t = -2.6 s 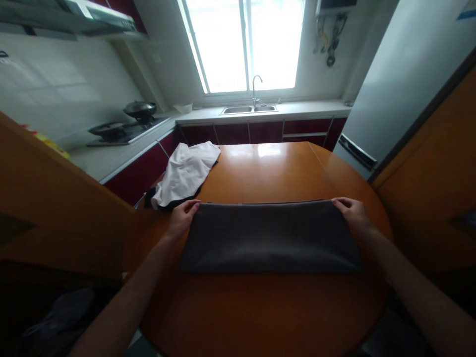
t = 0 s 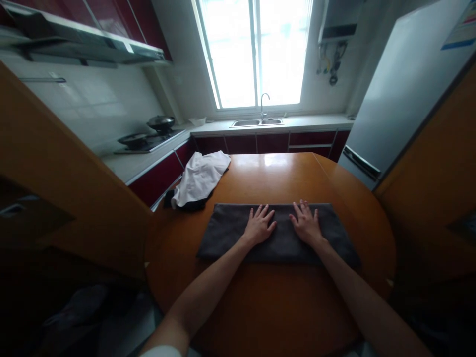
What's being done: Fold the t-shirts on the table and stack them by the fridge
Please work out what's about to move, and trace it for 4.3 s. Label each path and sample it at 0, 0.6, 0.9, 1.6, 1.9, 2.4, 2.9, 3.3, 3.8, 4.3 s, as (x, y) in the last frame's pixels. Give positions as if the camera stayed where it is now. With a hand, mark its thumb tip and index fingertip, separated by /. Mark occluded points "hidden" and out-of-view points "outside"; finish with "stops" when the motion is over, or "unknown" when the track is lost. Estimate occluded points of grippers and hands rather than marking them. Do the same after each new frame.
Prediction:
left hand: (277, 223)/(275, 212) (232, 215)/(228, 205) (241, 211)/(234, 201) (279, 224)/(278, 211) unknown
right hand: (293, 214)/(295, 203) (290, 218)/(292, 207) (289, 217)/(293, 207) (292, 213)/(295, 201) (289, 217)/(293, 206) (290, 217)/(293, 206) (291, 220)/(294, 209) (292, 219)/(294, 209) (299, 213)/(299, 204) (346, 227)/(350, 224)

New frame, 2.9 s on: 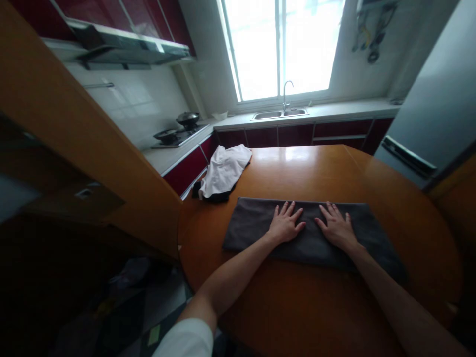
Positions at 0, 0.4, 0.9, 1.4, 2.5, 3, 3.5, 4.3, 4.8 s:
dark gray t-shirt: (303, 231) (303, 231) (303, 231) (303, 231) (280, 226) (274, 226) (272, 223) (260, 227) (260, 226)
right hand: (316, 217)/(318, 206) (316, 217)/(319, 206) (326, 211)/(326, 201) (383, 231)/(388, 227) (310, 219)/(313, 206) (291, 240)/(286, 235) (299, 251)/(297, 226) (299, 261)/(283, 239) (298, 259)/(281, 242)

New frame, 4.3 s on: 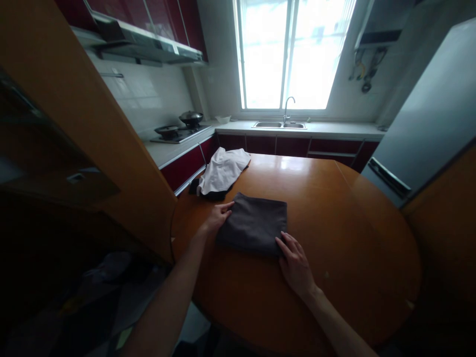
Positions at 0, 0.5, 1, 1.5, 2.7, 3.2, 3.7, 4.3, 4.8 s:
left hand: (237, 211)/(235, 202) (230, 215)/(235, 206) (246, 206)/(247, 198) (245, 207)/(245, 198) (246, 206)/(245, 197) (245, 206)/(246, 198) (246, 206)/(246, 198) (233, 201)/(227, 190) (229, 223)/(226, 223)
right hand: (288, 258)/(275, 237) (287, 257)/(272, 239) (286, 261)/(270, 243) (265, 207)/(269, 195) (283, 255)/(271, 230) (288, 248)/(279, 222) (271, 258)/(273, 234) (289, 237)/(287, 227) (279, 230)/(280, 230)

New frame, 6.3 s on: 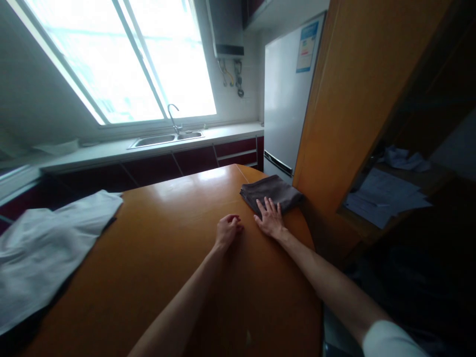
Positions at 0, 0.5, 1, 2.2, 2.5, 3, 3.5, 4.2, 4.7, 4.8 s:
dark gray t-shirt: (272, 193) (270, 193) (261, 200) (268, 199) stops
left hand: (240, 215)/(240, 217) (191, 258)/(195, 257) (195, 260)/(199, 258) (196, 262)/(201, 259) (196, 262)/(202, 260) (197, 262)/(202, 259) (196, 262)/(202, 259) (198, 265)/(202, 260) (201, 265)/(208, 260) (202, 265)/(208, 260)
right hand: (256, 216)/(258, 200) (253, 212)/(252, 202) (280, 196)/(286, 188) (234, 204)/(236, 191) (243, 207)/(246, 194) (246, 213)/(245, 201) (235, 220)/(235, 205) (219, 253)/(218, 240) stops

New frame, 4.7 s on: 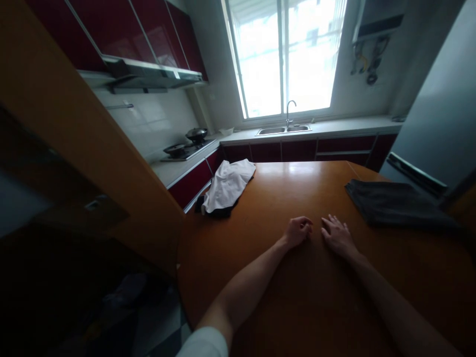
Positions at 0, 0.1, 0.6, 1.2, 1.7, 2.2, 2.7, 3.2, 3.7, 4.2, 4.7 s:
white t-shirt: (228, 183) (228, 183) (228, 183) (228, 183) (231, 182) (252, 176) (281, 194) (280, 196) (279, 234) (288, 240) (304, 256)
left hand: (310, 226)/(314, 226) (310, 226)/(314, 226) (308, 219)/(309, 220) (214, 202)/(198, 204) (211, 201)/(212, 201) (301, 193)/(301, 190) (269, 212)/(273, 206) (273, 220)/(273, 220) (279, 291)/(287, 279) (249, 261)/(254, 261) (240, 192)/(241, 196)
right hand: (323, 227)/(322, 219) (323, 228)/(322, 219) (324, 228)/(323, 219) (324, 228)/(323, 220) (323, 228)/(322, 219) (325, 224)/(322, 217) (320, 223)/(316, 216) (323, 231)/(318, 222) (393, 291)/(368, 270) (426, 309)/(418, 305) (405, 179)/(400, 188)

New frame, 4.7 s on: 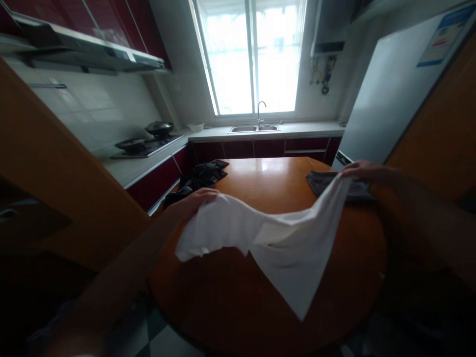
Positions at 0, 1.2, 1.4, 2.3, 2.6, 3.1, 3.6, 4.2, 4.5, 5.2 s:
white t-shirt: (274, 236) (251, 193) (246, 208) (242, 218) (241, 233) (248, 216) (249, 213) (263, 222) (261, 219) (258, 220)
left hand: (214, 183)/(215, 188) (207, 228)/(209, 231) (216, 256)/(217, 257) (220, 233)/(224, 221) (224, 255)/(225, 239) (232, 231)/(235, 218) (236, 225)/(236, 215) (233, 226)/(232, 214) (224, 225)/(228, 212) (189, 221)/(194, 217)
right hand: (341, 167)/(339, 174) (289, 210)/(284, 211) (296, 202)/(297, 206) (287, 210)/(291, 207) (286, 203)/(293, 196) (287, 181)/(290, 174) (285, 245)/(285, 244) (370, 222)/(367, 224) (356, 245)/(353, 242) (311, 247)/(303, 240)

